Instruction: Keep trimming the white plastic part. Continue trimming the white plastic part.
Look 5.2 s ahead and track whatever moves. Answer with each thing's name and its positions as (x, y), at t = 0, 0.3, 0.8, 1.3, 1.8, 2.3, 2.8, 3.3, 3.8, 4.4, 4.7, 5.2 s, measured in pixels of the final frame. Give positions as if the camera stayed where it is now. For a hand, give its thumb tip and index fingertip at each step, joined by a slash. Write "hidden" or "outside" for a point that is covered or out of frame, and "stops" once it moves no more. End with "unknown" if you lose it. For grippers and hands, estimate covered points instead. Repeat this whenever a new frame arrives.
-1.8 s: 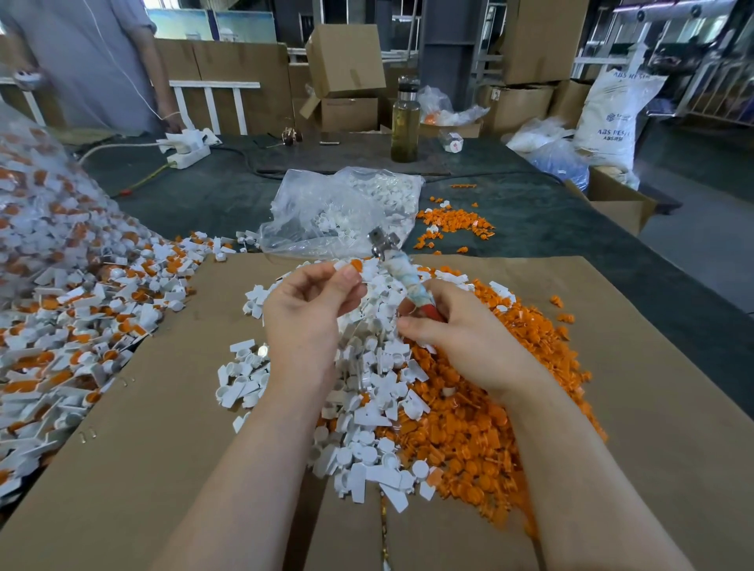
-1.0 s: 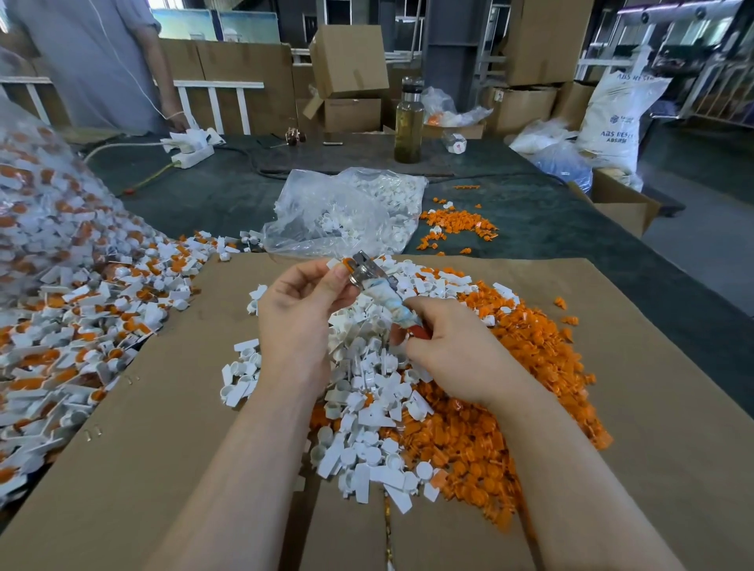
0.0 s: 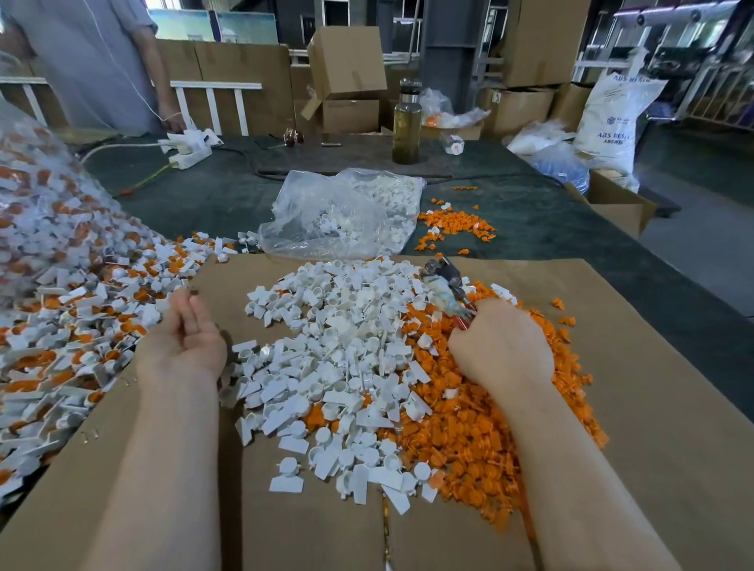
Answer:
red-handled pliers wrapped in tape: (447, 294) (438, 306) (434, 310) (430, 273) (404, 275) (418, 263) (418, 258) (421, 254) (423, 252) (419, 254) (424, 249) (420, 271)
small white and orange plastic part: hidden hidden hidden (349, 305) (372, 315) (393, 308) (372, 294) (387, 292) (398, 289) (394, 287) (384, 280) (361, 270)
left hand: (164, 302)/(181, 306) (306, 284)/(306, 272) (358, 320)/(353, 321) (374, 294)/(368, 298) (403, 298)/(409, 309) (394, 295)/(400, 296) (380, 299)/(378, 279) (395, 295)/(388, 287) (406, 293)/(404, 280) (405, 287)/(399, 280) (386, 283)/(382, 280) (365, 276)/(359, 271)
right hand: (465, 326)/(473, 332) (457, 335)/(470, 336) (452, 338)/(465, 336) (423, 300)/(437, 315) (410, 307)/(413, 298) (400, 297)/(408, 309) (403, 291)/(411, 302) (407, 291)/(414, 284) (412, 291)/(419, 287) (415, 300)/(404, 288) (408, 284)/(408, 285) (405, 321)/(411, 317)

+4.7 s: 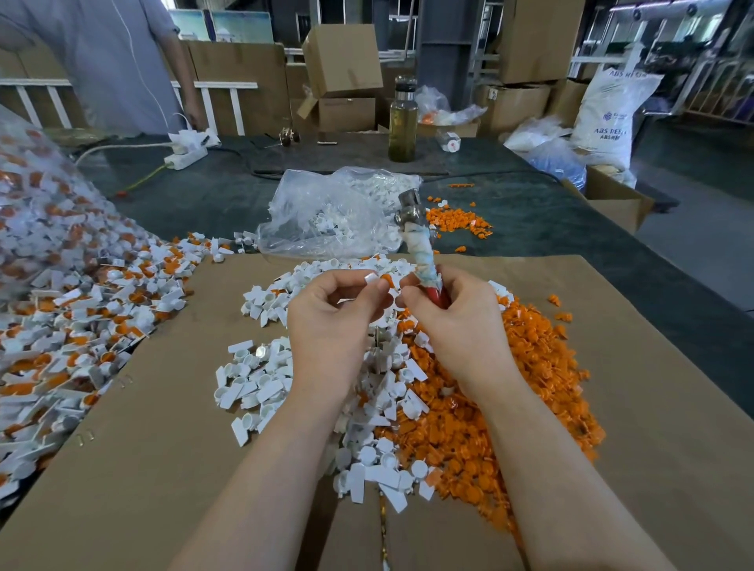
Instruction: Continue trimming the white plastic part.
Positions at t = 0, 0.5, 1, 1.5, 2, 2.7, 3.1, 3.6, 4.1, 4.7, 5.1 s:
red-handled pliers wrapped in tape: (419, 246) (415, 268) (393, 293) (387, 293) (427, 279) (435, 295) (428, 310) (424, 308) (437, 276) (447, 253) (454, 248)
small white and orange plastic part: (379, 278) (356, 268) (346, 264) (339, 262) (196, 292) hidden hidden hidden hidden hidden hidden
small white and orange plastic part: hidden hidden hidden hidden hidden hidden hidden (318, 308) (347, 288) (373, 294) (377, 291)
left hand: (381, 281)/(377, 278) (361, 274)/(354, 270) (352, 270)/(347, 265) (348, 269)/(341, 264) (200, 291)/(207, 287) (310, 302)/(303, 312) (319, 322)/(313, 315) (324, 306)/(328, 291) (348, 296)/(348, 281) (386, 297)/(378, 285) (390, 297)/(378, 291)
right hand: (404, 281)/(404, 283) (401, 318)/(407, 314) (391, 343)/(389, 331) (402, 332)/(397, 338) (437, 310)/(447, 318) (451, 322)/(460, 326) (441, 334)/(453, 321) (437, 331)/(450, 329) (438, 304)/(447, 302) (423, 289)/(436, 295) (427, 276)/(434, 289)

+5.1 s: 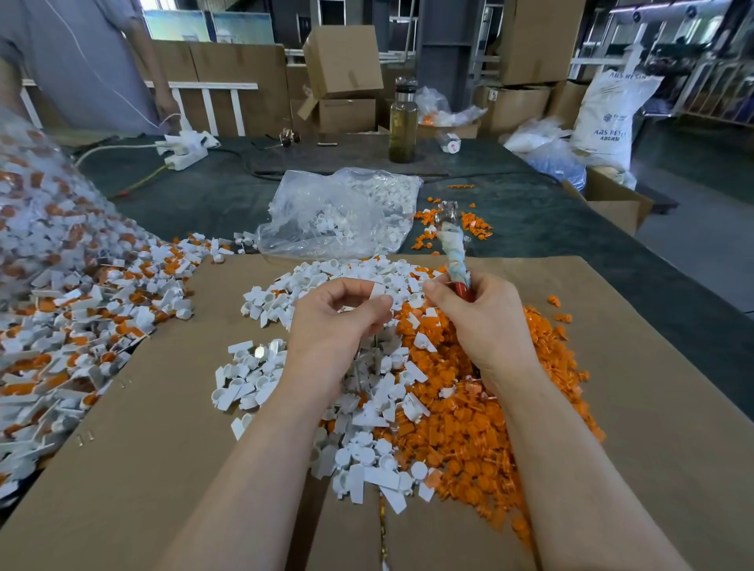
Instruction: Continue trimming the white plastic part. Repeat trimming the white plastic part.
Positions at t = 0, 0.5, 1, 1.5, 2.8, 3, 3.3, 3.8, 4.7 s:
red-handled pliers wrapped in tape: (454, 248) (425, 254) (420, 252) (421, 250) (407, 276) (394, 292) (391, 297) (386, 297) (446, 283)
small white and orange plastic part: (377, 292) (387, 293) (385, 286) (392, 285) (356, 270) (349, 267) (347, 266) (343, 267) (174, 309)
left hand: (389, 297)/(378, 291) (389, 294)/(379, 293) (390, 289)/(384, 288) (394, 289)/(397, 284) (359, 273)/(352, 273) (351, 272)/(345, 270) (349, 273)/(343, 272) (345, 273)/(341, 272) (166, 295)/(182, 299)
right hand: (427, 277)/(433, 290) (412, 291)/(406, 277) (405, 289)/(409, 279) (402, 288)/(413, 282) (397, 319)/(402, 311) (390, 338)/(394, 321) (394, 341)/(394, 332) (402, 336)/(393, 341) (457, 315)/(464, 320)

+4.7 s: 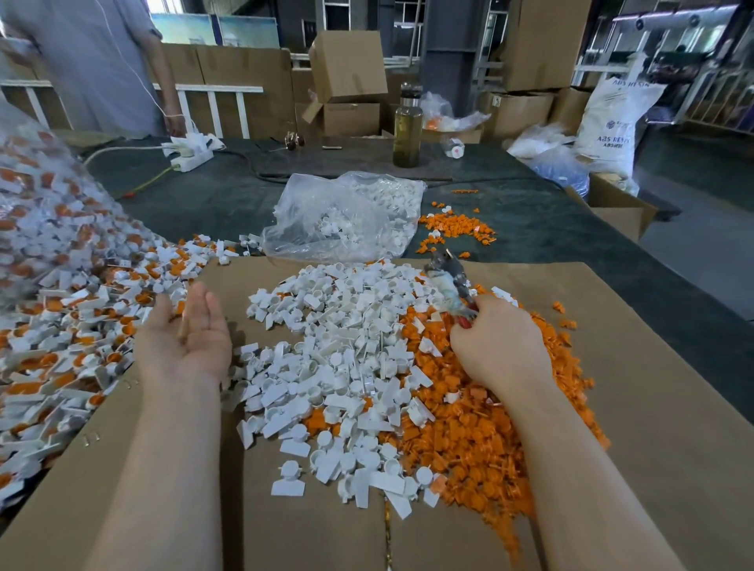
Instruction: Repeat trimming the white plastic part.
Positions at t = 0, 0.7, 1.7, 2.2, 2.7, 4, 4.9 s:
red-handled pliers wrapped in tape: (451, 288) (440, 308) (448, 268) (434, 257) (429, 257) (420, 272) (415, 266)
small white and orange plastic part: hidden hidden (380, 306) (382, 295) (392, 291) (376, 283) (394, 296)
left hand: (173, 297)/(189, 300) (380, 329)/(378, 306) (390, 302)/(391, 302) (385, 299)/(378, 299) (396, 299)/(387, 299) (374, 284)/(372, 288) (393, 296)/(389, 300)
right hand: (462, 320)/(469, 325) (456, 338)/(467, 331) (447, 301)/(446, 290) (420, 291)/(425, 280) (408, 288)/(418, 281) (408, 317)/(407, 312) (400, 300)/(407, 293)

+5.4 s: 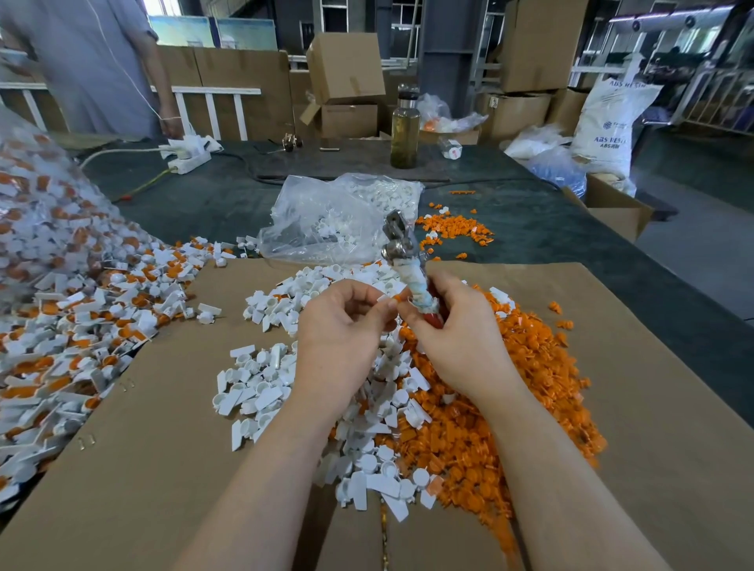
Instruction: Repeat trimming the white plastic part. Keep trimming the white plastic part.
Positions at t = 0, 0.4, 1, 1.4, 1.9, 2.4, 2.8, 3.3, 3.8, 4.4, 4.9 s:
red-handled pliers wrapped in tape: (409, 268) (403, 294) (395, 305) (391, 305) (436, 292) (437, 303) (425, 312) (424, 306) (443, 274) (416, 304) (429, 282)
small white and orange plastic part: (390, 298) (354, 277) (351, 274) (346, 273) hidden hidden hidden hidden hidden hidden hidden
left hand: (390, 298)/(385, 302) (355, 279)/(353, 279) (355, 278)/(355, 280) (349, 279)/(347, 281) (184, 314)/(184, 306) (348, 294)/(340, 287) (375, 320)/(373, 321) (368, 304)/(370, 306) (369, 319)/(373, 325) (383, 333)/(373, 322) (382, 307)/(376, 300)
right hand: (396, 300)/(402, 291) (396, 336)/(399, 319) (401, 342)/(394, 340) (400, 338)/(400, 338) (445, 317)/(454, 323) (454, 329)/(466, 333) (441, 335)/(448, 328) (436, 327)/(446, 323) (432, 304)/(439, 315) (411, 325)/(431, 331) (414, 311)/(430, 316)

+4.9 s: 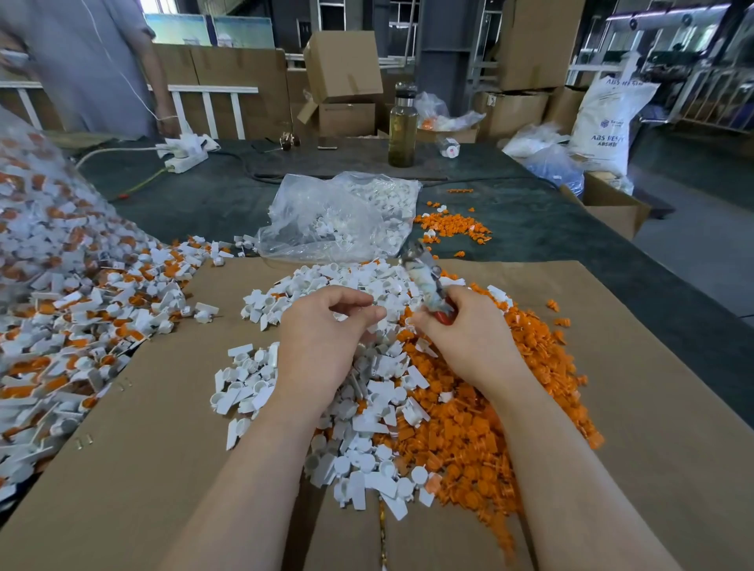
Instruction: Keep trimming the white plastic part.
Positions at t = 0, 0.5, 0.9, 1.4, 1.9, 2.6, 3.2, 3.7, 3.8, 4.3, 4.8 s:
red-handled pliers wrapped in tape: (426, 280) (426, 270) (417, 266) (421, 262) (423, 260) (417, 261) (408, 266) (414, 279) (412, 285) (400, 302) (396, 303)
small white and orange plastic part: (372, 308) (378, 304) (383, 301) (386, 300) (387, 296) (391, 291) (387, 290) (365, 281) (362, 279) (358, 277) (353, 276)
left hand: (380, 305)/(374, 299) (392, 311)/(386, 287) (394, 311)/(379, 298) (397, 309)/(385, 304) (396, 305)/(387, 301) (397, 299)/(390, 291) (387, 288)/(383, 291) (363, 282)/(361, 283) stops
right hand: (412, 309)/(427, 315) (415, 302)/(408, 302) (406, 304)/(406, 302) (402, 293)/(408, 294) (405, 289)/(412, 278) (400, 294)/(413, 292) (397, 293)/(402, 294) (402, 318)/(408, 316) (401, 323)/(405, 318) (399, 344)/(399, 337) (404, 338)/(393, 338)

